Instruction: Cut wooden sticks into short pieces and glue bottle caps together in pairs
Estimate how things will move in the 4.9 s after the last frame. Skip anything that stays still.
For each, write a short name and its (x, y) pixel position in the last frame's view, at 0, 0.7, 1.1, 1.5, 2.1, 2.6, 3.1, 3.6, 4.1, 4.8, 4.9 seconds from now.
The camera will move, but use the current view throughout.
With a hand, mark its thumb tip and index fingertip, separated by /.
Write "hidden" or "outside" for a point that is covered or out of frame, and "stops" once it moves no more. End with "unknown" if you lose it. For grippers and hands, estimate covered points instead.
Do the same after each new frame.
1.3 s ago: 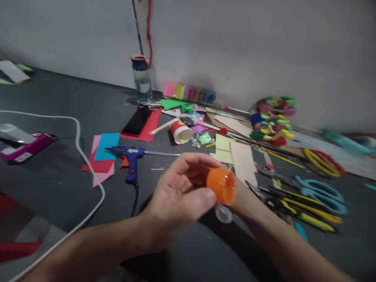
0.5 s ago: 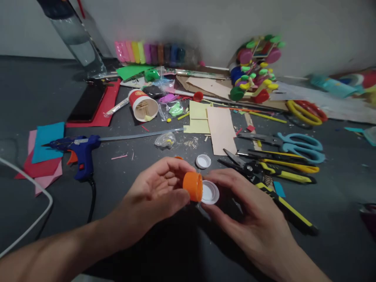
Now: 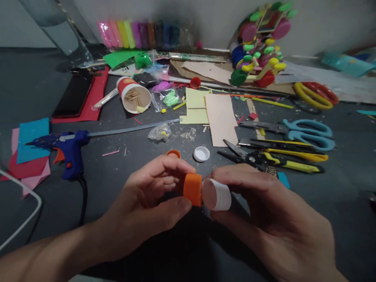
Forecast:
tall orange bottle cap: (193, 190) (199, 194) (199, 194) (200, 193) (199, 192) (196, 191) (197, 192) (198, 193) (194, 190) stops
tall white bottle cap: (217, 195) (218, 197) (217, 196) (218, 196) (217, 196) (213, 195) (214, 194) (216, 195) (211, 192) stops
left hand: (195, 198)/(200, 175) (198, 207)/(206, 180) (197, 206)/(203, 179) (196, 207)/(204, 180) (198, 203)/(202, 180) (200, 194)/(201, 181) (200, 197)/(202, 185) (200, 201)/(203, 179) (202, 193)/(199, 187) stops
right hand: (211, 207)/(215, 182) (212, 207)/(215, 182) (209, 207)/(213, 184) (209, 206)/(212, 185) (210, 207)/(213, 184) (214, 202)/(213, 183) (213, 201)/(212, 187) (212, 199)/(213, 187) (206, 202)/(204, 183) (207, 197)/(204, 176) (206, 198)/(204, 180)

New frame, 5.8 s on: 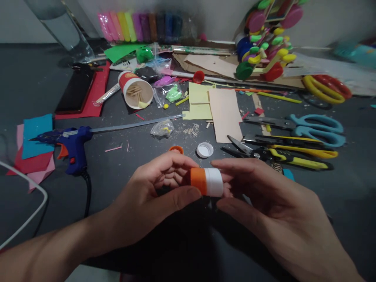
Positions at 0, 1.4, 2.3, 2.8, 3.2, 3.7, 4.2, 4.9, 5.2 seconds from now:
tall orange bottle cap: (199, 180) (206, 196) (203, 201) (208, 209) (212, 210) (211, 209) (208, 194) (202, 198) (202, 199)
tall white bottle cap: (214, 183) (211, 219) (204, 226) (207, 236) (207, 238) (209, 233) (205, 217) (204, 221) (205, 222)
left hand: (206, 188)/(201, 173) (209, 207)/(214, 197) (207, 212)/(227, 198) (207, 237)/(211, 212) (215, 233)/(215, 216) (214, 230)/(228, 205) (205, 197)/(228, 203) (211, 211)/(209, 209) (213, 215)/(212, 212)
right hand: (211, 194)/(211, 173) (201, 213)/(200, 182) (211, 243)/(193, 187) (207, 218)/(193, 193) (206, 224)/(197, 197) (213, 237)/(192, 193) (197, 238)/(196, 177) (201, 208)/(191, 188) (203, 210)/(194, 190)

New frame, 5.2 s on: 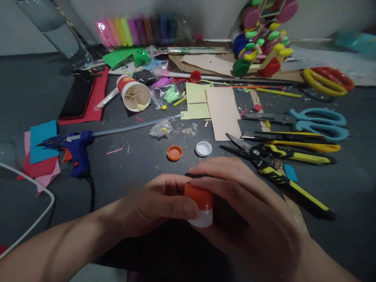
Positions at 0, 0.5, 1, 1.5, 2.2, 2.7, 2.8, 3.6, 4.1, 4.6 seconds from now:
tall white bottle cap: (201, 219) (203, 217) (203, 218) (203, 214) (202, 212) (200, 211) (199, 211) (203, 213) (202, 215) (203, 218)
left hand: (208, 211)/(210, 208) (205, 209)/(213, 205) (207, 205)/(213, 203) (209, 212)/(210, 203) (203, 200)/(208, 192) (201, 197)/(210, 190) (201, 197)/(212, 190) (201, 195)/(209, 188) (202, 199)/(210, 192) (201, 204)/(210, 190)
right hand: (201, 207)/(190, 188) (200, 205)/(192, 185) (200, 205)/(191, 186) (198, 200)/(190, 188) (202, 199)/(194, 183) (202, 201)/(194, 181) (203, 202)/(194, 181) (206, 202)/(198, 183) (206, 204)/(195, 183) (208, 206)/(195, 185)

